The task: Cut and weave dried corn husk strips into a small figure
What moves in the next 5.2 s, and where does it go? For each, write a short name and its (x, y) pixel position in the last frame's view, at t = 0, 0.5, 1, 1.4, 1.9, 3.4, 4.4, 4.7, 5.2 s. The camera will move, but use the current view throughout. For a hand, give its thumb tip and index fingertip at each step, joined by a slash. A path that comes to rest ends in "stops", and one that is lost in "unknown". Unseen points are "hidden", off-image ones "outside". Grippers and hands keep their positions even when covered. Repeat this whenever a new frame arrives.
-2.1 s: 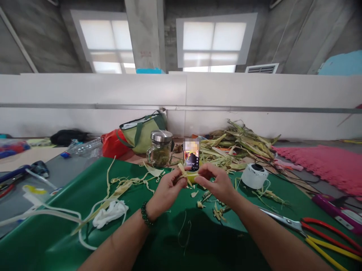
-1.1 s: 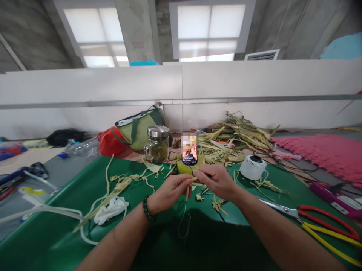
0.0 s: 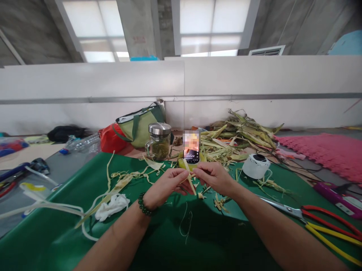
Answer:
small woven corn husk figure: (189, 178) (190, 185) (192, 184) (194, 189) (188, 178) (190, 180) (197, 172) (198, 169) (190, 168)
left hand: (193, 170)/(195, 182) (198, 186)/(197, 195) (198, 183)/(199, 190) (199, 186)/(199, 195) (195, 172)/(191, 182) (192, 190)/(197, 196) (194, 157)/(202, 173) (208, 170)/(203, 176) (192, 164)/(191, 172)
right hand: (193, 170)/(201, 182) (190, 179)/(203, 185) (192, 170)/(203, 182) (191, 171)/(203, 183) (189, 172)/(198, 182) (191, 187)/(194, 191) (199, 161)/(208, 174) (198, 162)/(208, 174) (192, 173)/(192, 181)

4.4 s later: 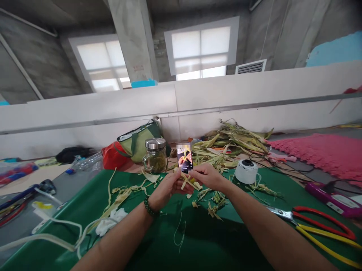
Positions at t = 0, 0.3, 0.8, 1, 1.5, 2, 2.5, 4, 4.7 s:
small woven corn husk figure: (187, 181) (187, 178) (181, 178) (182, 176) (176, 173) (175, 183) (182, 182) (182, 179) (183, 185)
left hand: (181, 167)/(192, 181) (195, 178)/(193, 185) (184, 173)/(183, 181) (177, 168)/(183, 177) (181, 174)/(180, 181) (177, 165)/(180, 175) (185, 176)/(187, 188) (178, 169)/(186, 177) (188, 194)/(190, 201)
right hand: (188, 171)/(197, 182) (187, 171)/(198, 182) (181, 181)/(184, 190) (182, 178)/(183, 186) (178, 179)/(180, 189) (175, 190)/(183, 202) (183, 173)/(190, 185) (185, 173)/(193, 186) (182, 189)/(190, 196)

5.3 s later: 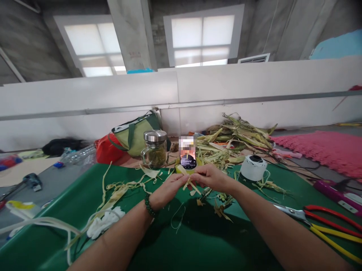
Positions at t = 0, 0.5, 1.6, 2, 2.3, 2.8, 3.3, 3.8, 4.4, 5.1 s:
small woven corn husk figure: (189, 181) (188, 185) (182, 174) (178, 177) (187, 184) (185, 178) (179, 171) (182, 187) (169, 165) (171, 169)
left hand: (194, 174)/(197, 188) (196, 186)/(192, 194) (188, 170)/(189, 178) (180, 161)/(188, 177) (193, 172)/(193, 191) (195, 176)/(192, 184) (186, 167)/(182, 175) (189, 184)/(185, 187) (178, 163)/(176, 162) (179, 165)/(178, 166)
right hand: (188, 176)/(197, 187) (190, 174)/(202, 185) (179, 182)/(185, 197) (182, 184)/(195, 199) (188, 171)/(195, 180) (194, 164)/(198, 172) (200, 184)/(210, 182) (218, 158)/(219, 165) (223, 185)/(215, 187) (228, 201)/(218, 182)

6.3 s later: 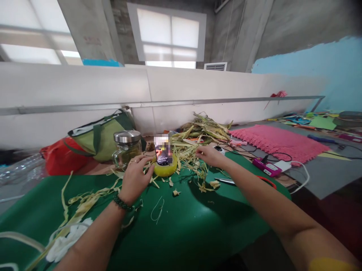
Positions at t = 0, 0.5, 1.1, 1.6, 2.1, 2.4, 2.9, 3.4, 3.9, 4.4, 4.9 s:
white thread spool: (219, 151) (219, 151) (219, 151) (219, 146) (247, 132) (241, 118) (264, 100) (267, 116) (232, 145) stops
scissors with red and yellow handles: (239, 183) (239, 183) (239, 183) (239, 183) (239, 183) (239, 183) (239, 183) (239, 183) (239, 183) (260, 198) (266, 211)
tangled bunch of corn husk scraps: (201, 173) (204, 165) (198, 171) (205, 172) stops
length of white thread: hidden hidden hidden hidden hidden hidden (231, 125) (233, 129) (221, 162) (218, 168) (224, 168)
left hand: (153, 165)/(154, 161) (203, 172)/(193, 162) (183, 154)/(186, 158) (178, 126)/(181, 137) (172, 126)/(178, 130) (202, 144)/(194, 146) (208, 141)/(205, 151) (208, 150)/(207, 156) (202, 155)/(200, 159) (197, 157)/(196, 162) (203, 157)/(202, 163)
right hand: (196, 156)/(196, 159) (197, 141)/(200, 143) (200, 123)/(200, 120) (214, 146)/(212, 143) (251, 122)/(249, 124) (239, 108)/(239, 113) (271, 79)/(270, 85) (275, 101)/(273, 106) (240, 154)/(231, 155) (274, 203)/(258, 196) (285, 218)/(251, 220)

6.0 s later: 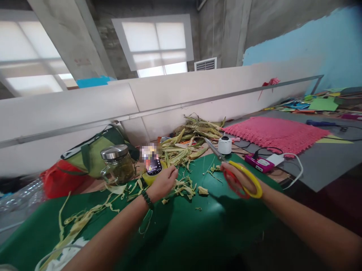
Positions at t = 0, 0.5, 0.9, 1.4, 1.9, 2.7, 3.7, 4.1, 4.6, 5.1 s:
small woven corn husk figure: (138, 191) (138, 191) (138, 191) (138, 191) (138, 191) (138, 191) (139, 194) (144, 194) (146, 201) (147, 204)
scissors with red and yellow handles: (223, 160) (235, 160) (236, 165) stops
tangled bunch of corn husk scraps: (184, 187) (195, 182) (189, 163) (182, 158) (179, 159) (179, 159) hidden hidden hidden hidden
length of white thread: (203, 167) (194, 181) (187, 191) stops
left hand: (181, 172)/(179, 180) (193, 181)/(193, 180) (189, 165)/(191, 165) (186, 142)/(185, 146) (189, 134)/(188, 134) (157, 232)/(161, 228) (142, 191)/(145, 193) (151, 192)/(152, 198) (150, 197)/(155, 205) (152, 198)/(153, 211)
right hand: (221, 164)/(222, 173) (240, 166)/(238, 160) (220, 165)/(219, 163) (191, 162)/(190, 162) (201, 163)/(199, 156) (171, 167)/(173, 165) (146, 185)/(148, 186) (145, 189)/(150, 193) (149, 192)/(160, 198) (148, 195)/(159, 202)

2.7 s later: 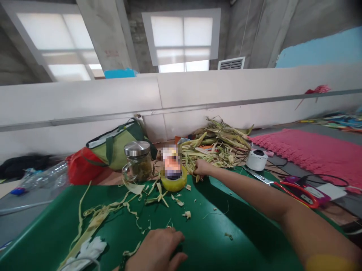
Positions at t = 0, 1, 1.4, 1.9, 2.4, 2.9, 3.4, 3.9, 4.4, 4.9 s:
small woven corn husk figure: (161, 196) (162, 202) (172, 207) (173, 214) (173, 218) (168, 204) (168, 203) (163, 218) stops
short corn husk strip: hidden hidden hidden hidden hidden hidden hidden (147, 190) (144, 192) (170, 195)
left hand: (183, 256)/(185, 250) (165, 199)/(166, 200) (183, 209)/(180, 213) (179, 213)/(181, 221) (181, 214)/(179, 228) (172, 196)/(176, 203) (174, 197)/(173, 205) (170, 206)/(169, 219) (142, 189)/(141, 189) (176, 199)/(173, 200)
right hand: (192, 172)/(193, 170) (173, 195)/(173, 195) (172, 200)/(177, 205) (174, 203)/(186, 212) (173, 206)/(184, 217) (170, 204)/(179, 218) (173, 205)/(185, 217) (190, 177)/(192, 183) (151, 190)/(148, 189) (172, 197)/(172, 186)

